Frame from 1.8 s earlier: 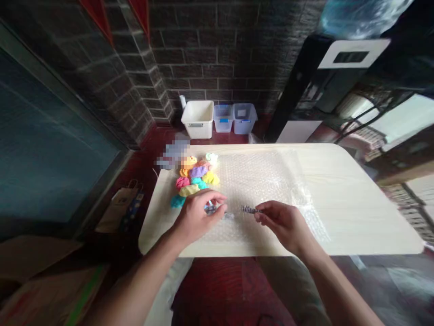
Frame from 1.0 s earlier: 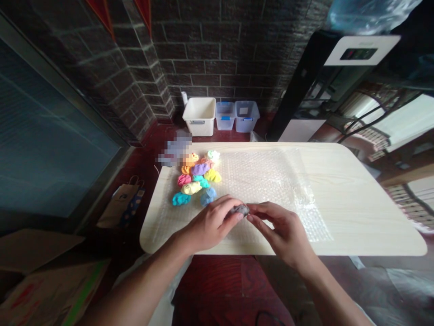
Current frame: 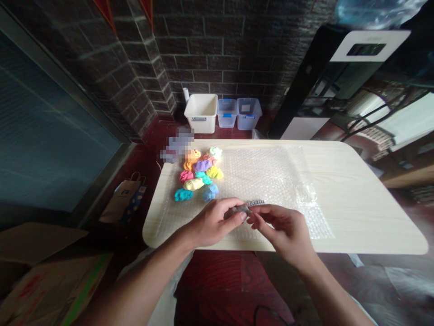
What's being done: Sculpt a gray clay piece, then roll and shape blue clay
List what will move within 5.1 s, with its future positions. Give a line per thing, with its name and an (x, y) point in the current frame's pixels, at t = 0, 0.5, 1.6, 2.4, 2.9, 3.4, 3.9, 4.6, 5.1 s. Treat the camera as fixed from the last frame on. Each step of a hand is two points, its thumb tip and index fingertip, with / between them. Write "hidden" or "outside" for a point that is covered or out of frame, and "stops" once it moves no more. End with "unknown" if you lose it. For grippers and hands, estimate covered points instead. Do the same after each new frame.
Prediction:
gray clay lump: (238, 210) (240, 209) (233, 212) (234, 213) (233, 212) (235, 215) (230, 206) (215, 201) (215, 201)
ridged gray clay sculpture: (254, 203) (254, 203) (254, 203) (254, 203) (254, 203) (254, 203) (254, 203) (258, 199) (263, 204)
left hand: (247, 215)/(251, 218) (246, 214)/(250, 209) (246, 213)/(243, 222) (244, 218)/(246, 224) (244, 219)/(242, 224) (245, 225)/(244, 227) (234, 207)/(234, 209) (253, 203)/(252, 200) (258, 205)/(259, 207)
right hand: (250, 217)/(247, 215) (252, 211)/(250, 212) (248, 220)/(243, 221) (248, 221)/(247, 225) (248, 223)/(245, 225) (250, 228)/(249, 230) (268, 197)/(269, 203) (271, 201)/(276, 204) (274, 201)/(275, 196)

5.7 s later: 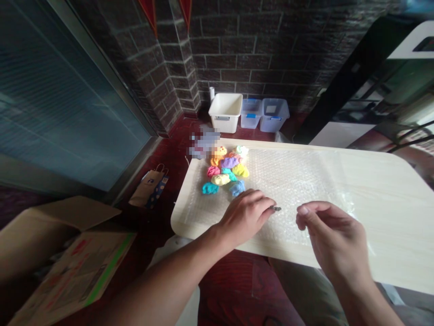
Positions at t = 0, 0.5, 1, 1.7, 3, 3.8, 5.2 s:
ridged gray clay sculpture: (275, 208) (261, 206) (263, 206) (284, 206) (282, 208) (285, 209) (287, 211)
left hand: (274, 210)/(276, 210) (265, 208)/(266, 208) (269, 209)/(272, 206) (278, 207)/(274, 203) (277, 209)/(275, 206) (280, 210)/(277, 205) (281, 210)/(277, 206)
right hand: (299, 208)/(301, 211) (294, 208)/(294, 211) (303, 206)/(298, 214) (302, 216)/(305, 214) (321, 216)/(315, 220) (314, 216)/(308, 210) (313, 241)/(321, 235)

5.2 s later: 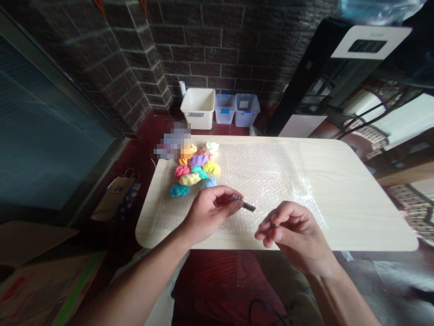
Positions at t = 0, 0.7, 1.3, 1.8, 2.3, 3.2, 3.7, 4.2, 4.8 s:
left hand: (246, 203)/(243, 199) (247, 203)/(244, 199) (248, 203)/(244, 200) (248, 204)/(244, 200) (246, 204)/(244, 199) (250, 212)/(249, 205) (251, 210)/(250, 203) (253, 214)/(251, 206) (255, 213)/(251, 204)
right hand: (269, 231)/(276, 224) (271, 220)/(266, 223) (275, 216)/(267, 216) (270, 220)/(265, 219) (271, 220)/(277, 213) (254, 213)/(249, 206) (257, 209)/(253, 202) (255, 212)/(252, 211) (256, 211)/(252, 209)

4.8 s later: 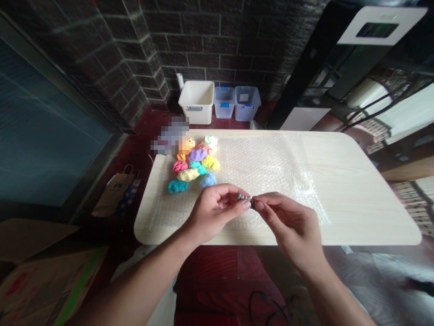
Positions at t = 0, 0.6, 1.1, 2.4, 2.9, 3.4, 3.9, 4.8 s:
ridged gray clay sculpture: (246, 199) (246, 202) (247, 201) (247, 200) (252, 203) (252, 203) (256, 204) (246, 199)
left hand: (256, 209)/(251, 200) (253, 206)/(253, 201) (256, 208)/(253, 200) (255, 206)/(251, 201) (253, 200)/(250, 198) (254, 205)/(253, 197) (250, 202)/(250, 194) (229, 198)/(231, 195)
right hand: (257, 207)/(253, 204) (256, 206)/(252, 205) (256, 205)/(253, 205) (254, 210)/(251, 204) (251, 213)/(253, 195) (254, 211)/(255, 203) (256, 213)/(257, 204) (254, 203)/(253, 197)

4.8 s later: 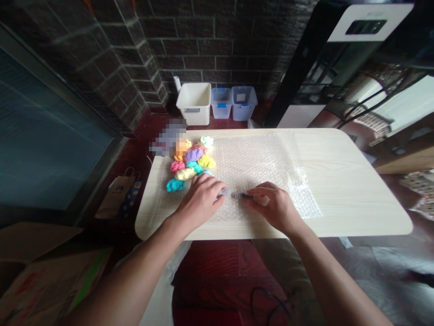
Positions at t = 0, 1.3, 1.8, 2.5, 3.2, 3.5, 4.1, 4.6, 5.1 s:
gray clay lump: (223, 191) (225, 215) (226, 211) (230, 212) (231, 216) (231, 218) hidden hidden hidden
left hand: (224, 195)/(227, 192) (230, 219)/(236, 213) (234, 216)/(237, 206) (235, 217)/(243, 208) (235, 219)/(245, 218) (235, 219)/(242, 219) (223, 198)/(227, 196) (239, 199)/(237, 193) (244, 199)/(246, 199)
right hand: (249, 199)/(247, 194) (236, 219)/(233, 219) (240, 216)/(233, 214) (240, 213)/(241, 220) (240, 220)/(243, 222) (240, 215)/(248, 222) (255, 197)/(258, 193) (274, 187)/(275, 193) (280, 184)/(284, 195)

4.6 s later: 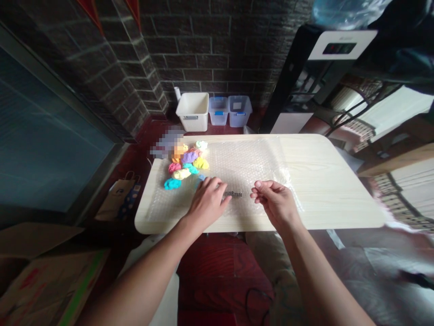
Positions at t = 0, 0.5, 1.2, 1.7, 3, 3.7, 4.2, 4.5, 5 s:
ridged gray clay sculpture: (233, 194) (237, 194) (224, 188) (222, 187) (230, 185) (231, 186) (232, 187) (233, 189) (239, 192)
left hand: (229, 196)/(227, 190) (233, 196)/(235, 196) (221, 189)/(221, 189) (220, 190)/(220, 190) (234, 187)/(230, 184) (234, 186)/(231, 184) (235, 187)/(231, 184) (237, 189)/(234, 186) (244, 198)/(240, 192)
right hand: (254, 182)/(257, 188) (260, 180)/(265, 190) (252, 165)/(255, 188) (242, 185)/(245, 184) (252, 190)/(254, 189) (255, 195)/(253, 188) (254, 207)/(259, 200) (263, 188)/(262, 197) (244, 195)/(245, 194)

